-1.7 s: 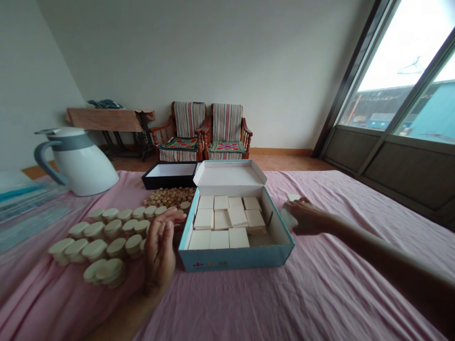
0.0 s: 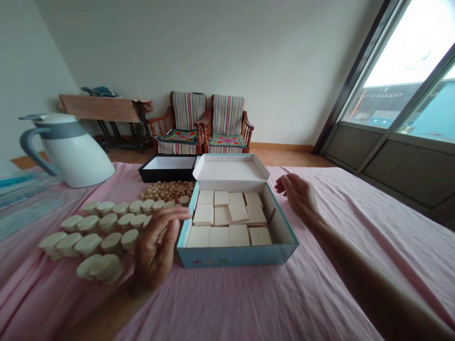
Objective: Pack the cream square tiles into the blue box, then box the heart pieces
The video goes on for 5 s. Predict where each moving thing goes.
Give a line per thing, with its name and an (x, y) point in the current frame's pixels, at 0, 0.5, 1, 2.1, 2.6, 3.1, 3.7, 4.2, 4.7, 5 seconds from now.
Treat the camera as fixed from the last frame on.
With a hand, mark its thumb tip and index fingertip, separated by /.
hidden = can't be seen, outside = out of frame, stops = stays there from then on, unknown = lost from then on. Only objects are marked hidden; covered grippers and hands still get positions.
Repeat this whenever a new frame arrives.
cream square tile: (238, 212) (238, 212) (238, 212) (238, 212) (238, 213) (220, 214) stops
left hand: (177, 223)/(190, 217) (262, 216)/(268, 218) (271, 231)/(261, 229) (197, 297)/(220, 283) (171, 238)/(186, 221) (179, 238)/(195, 223) stops
right hand: (282, 176)/(277, 185) (290, 195)/(285, 201) (285, 196)/(280, 204) (284, 198)/(280, 206) (243, 222)/(234, 205) (227, 221)/(222, 206) (309, 208)/(303, 194) (319, 224)/(305, 206) (316, 225)/(307, 208) (318, 229)/(310, 214)

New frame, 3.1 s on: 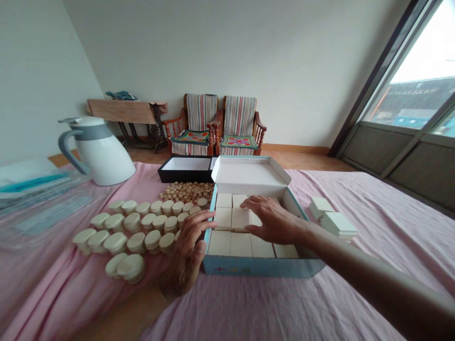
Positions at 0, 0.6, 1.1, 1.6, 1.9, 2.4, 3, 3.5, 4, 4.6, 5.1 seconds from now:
stack of cream square tiles: (338, 227) (338, 227) (339, 226) (337, 225) (338, 228) (336, 229) (285, 199) (273, 197) (283, 197) (280, 219) (267, 204)
right hand: (249, 226)/(243, 211) (337, 216)/(329, 201) (349, 235)/(331, 214) (345, 236)/(334, 217) (348, 240)/(337, 224) (342, 243)/(332, 227) (289, 213)/(287, 198) (271, 209)/(271, 195) (279, 212)/(278, 195) (284, 231)/(276, 210) (265, 218)/(263, 198)

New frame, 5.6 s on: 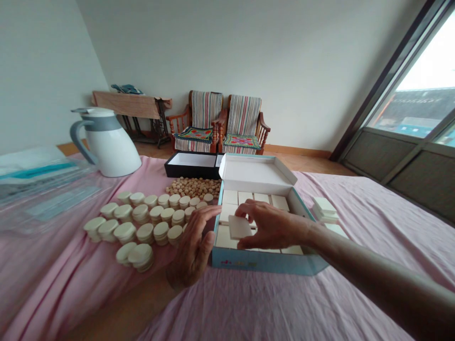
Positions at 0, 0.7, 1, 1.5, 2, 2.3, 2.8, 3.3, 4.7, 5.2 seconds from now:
stack of cream square tiles: (240, 227) (248, 238) (248, 238) (248, 238) (248, 238) hidden hidden hidden hidden hidden
stack of cream square tiles: (324, 210) (324, 210) (323, 206) (324, 210) (289, 203) (250, 227) (272, 227) (296, 227) (269, 197) (245, 197)
left hand: (213, 233)/(223, 213) (212, 231)/(226, 221) stops
right hand: (239, 247)/(238, 225) (325, 198)/(319, 187) (330, 218)/(315, 193) (328, 222)/(320, 209) (288, 220)/(290, 205) (250, 250)/(250, 225) (273, 252)/(268, 224) (298, 251)/(286, 221) (264, 215)/(266, 198) (239, 215)/(239, 203)

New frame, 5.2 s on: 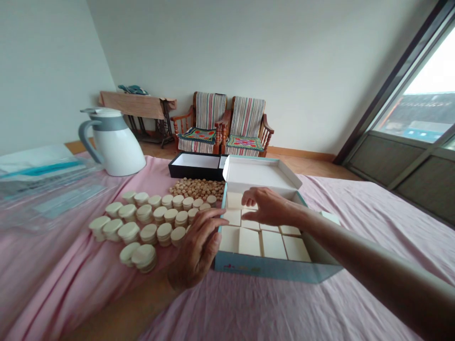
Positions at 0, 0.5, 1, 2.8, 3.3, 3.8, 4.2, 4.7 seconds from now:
stack of cream square tiles: (249, 200) (235, 198) stops
cream square tile: (331, 218) (331, 218) (331, 218) (331, 218) (325, 211) (265, 199) (251, 221) (250, 218)
right hand: (242, 217)/(242, 206) (265, 225)/(256, 217) (335, 218)/(325, 203) (304, 186)/(298, 183) (319, 212)/(319, 208) (265, 209)/(261, 196) (253, 217)/(238, 221) (274, 204)/(257, 197)

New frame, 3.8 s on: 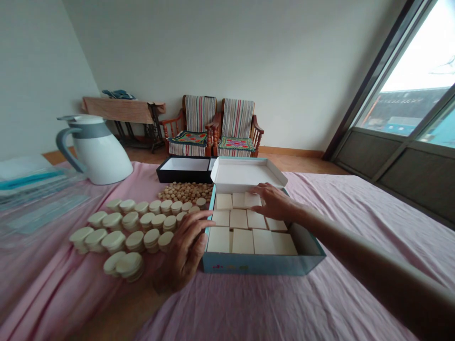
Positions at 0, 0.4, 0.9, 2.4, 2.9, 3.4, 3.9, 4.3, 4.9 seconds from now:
cream square tile: (252, 199) (238, 221) stops
cream square tile: (328, 230) (328, 230) hidden (326, 230) (278, 198) (273, 203) (269, 203) stops
right hand: (254, 208)/(250, 196) (241, 217)/(226, 222) (262, 203)/(246, 197) (330, 241)/(315, 225) (278, 208)/(269, 192) (289, 205)/(279, 199) (286, 206)/(280, 207) (284, 225)/(276, 219) (291, 233)/(289, 240)

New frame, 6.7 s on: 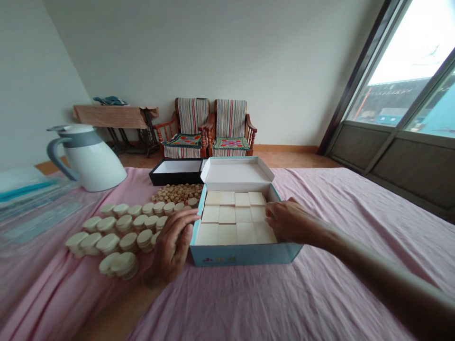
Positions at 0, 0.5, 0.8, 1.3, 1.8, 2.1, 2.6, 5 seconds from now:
blue cardboard box with hinged lid: (242, 218) (242, 218) (242, 217) (241, 217) (245, 215) (247, 224) (248, 226) (281, 174)
left hand: (190, 228)/(201, 220) (196, 167)/(197, 171) (208, 169)/(210, 177) (202, 168)/(207, 172) (190, 165)/(201, 168) (202, 186)/(204, 185) (208, 226)/(210, 213) (265, 184)/(258, 174)
right hand: (269, 219)/(272, 224) (274, 169)/(273, 171) (257, 192)/(253, 197) (273, 174)/(268, 180) (311, 181)/(295, 183) (285, 194)/(277, 192) (277, 210)/(270, 199) unknown

